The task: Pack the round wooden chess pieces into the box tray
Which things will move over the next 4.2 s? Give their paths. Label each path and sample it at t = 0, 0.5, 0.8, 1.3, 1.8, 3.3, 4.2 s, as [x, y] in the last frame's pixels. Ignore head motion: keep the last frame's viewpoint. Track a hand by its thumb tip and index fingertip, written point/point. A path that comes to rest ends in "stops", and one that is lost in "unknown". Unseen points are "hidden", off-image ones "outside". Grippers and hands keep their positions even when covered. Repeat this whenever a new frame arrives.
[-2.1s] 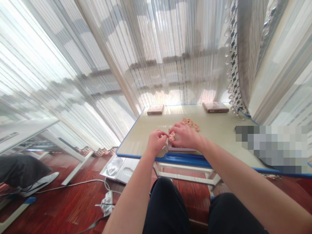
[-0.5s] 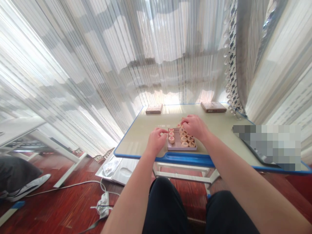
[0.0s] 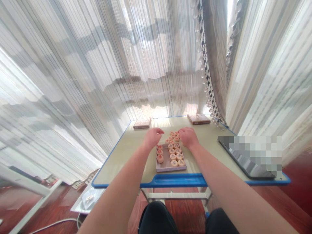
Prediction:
left hand: [159, 136]/[165, 135] [165, 133]/[170, 132] [168, 135]/[172, 135] [167, 135]/[169, 133] [170, 137]/[172, 137] [170, 134]/[169, 134] [163, 133]/[168, 132]
right hand: [181, 132]/[178, 135] [183, 133]/[180, 130] [183, 134]/[181, 132] [182, 134]/[181, 135] [184, 137]/[185, 138] [181, 138]/[180, 138] [186, 134]/[181, 130]

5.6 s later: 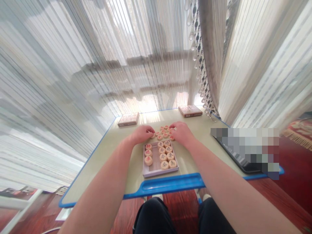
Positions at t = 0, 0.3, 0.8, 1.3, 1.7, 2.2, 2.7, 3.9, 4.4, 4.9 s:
round wooden chess piece with red character: [171, 131] [171, 131] [163, 129] [161, 128] [161, 129] [152, 150] [151, 166] [149, 172] stops
left hand: [153, 135]/[154, 134] [154, 136]/[154, 135] [162, 132]/[160, 123] [161, 132]/[160, 124] [161, 132]/[162, 124] [145, 140]/[149, 135] [132, 157]/[135, 155] [138, 174]/[150, 175] [137, 173]/[149, 174] [131, 170]/[142, 166]
right hand: [173, 129]/[169, 129] [171, 129]/[169, 129] [162, 131]/[161, 130] [162, 131]/[161, 127] [162, 131]/[162, 129] [153, 157]/[152, 153] [154, 171]/[151, 169] [158, 169]/[152, 178] [157, 167]/[154, 176] [162, 142]/[158, 146]

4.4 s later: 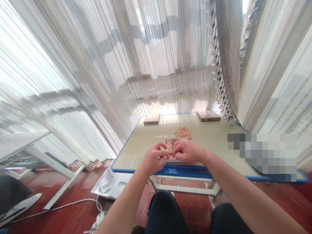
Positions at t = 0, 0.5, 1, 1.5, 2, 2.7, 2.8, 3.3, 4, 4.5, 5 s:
left hand: [161, 156]/[170, 158] [157, 153]/[165, 152] [157, 148]/[159, 142] [157, 148]/[162, 144] [156, 145]/[160, 145] [157, 144]/[161, 146] [156, 143]/[160, 145] [158, 139]/[160, 141] stops
right hand: [177, 154]/[173, 160] [181, 136]/[177, 140] unknown

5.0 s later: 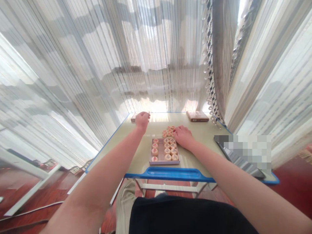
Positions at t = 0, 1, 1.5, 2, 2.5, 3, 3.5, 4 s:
round wooden chess piece with red character: hidden hidden hidden [178, 131] [179, 130] [171, 129] [155, 157] [155, 158]
right hand: [175, 133]/[174, 132] [179, 131]/[176, 130] [177, 132]/[176, 132] [177, 133]/[177, 131] [178, 131]/[178, 131] [172, 132]/[172, 128] [157, 160]/[155, 154] [156, 162]/[155, 159]

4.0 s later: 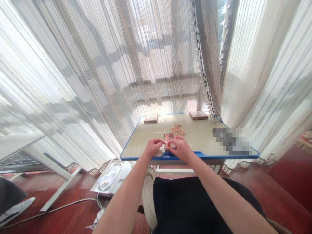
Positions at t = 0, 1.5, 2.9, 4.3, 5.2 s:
left hand: [162, 144]/[166, 144] [163, 146]/[167, 145] [160, 144]/[166, 142] [159, 139]/[164, 141] [162, 135]/[165, 141]
right hand: [169, 147]/[168, 146] [168, 145]/[171, 148] [171, 143]/[171, 145] [166, 140]/[171, 142] [165, 135]/[169, 140]

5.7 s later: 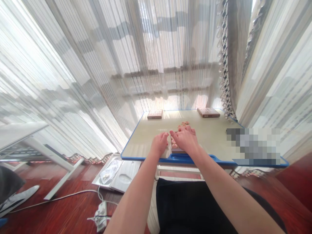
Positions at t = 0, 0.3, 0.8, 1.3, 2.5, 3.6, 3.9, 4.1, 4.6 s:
left hand: [166, 134]/[170, 138] [166, 134]/[170, 138] [164, 135]/[168, 138] [163, 136]/[166, 141] [181, 122]/[182, 123] [175, 123]/[179, 123] [178, 122]/[179, 123] [179, 122]/[179, 123] [181, 119]/[182, 119]
right hand: [170, 133]/[176, 137] [172, 131]/[176, 136] [188, 120]/[186, 124] [184, 122]/[181, 123] [186, 123]/[182, 121] [182, 123]/[180, 124] [182, 123]/[179, 125] [182, 122]/[179, 125] [183, 121]/[181, 122]

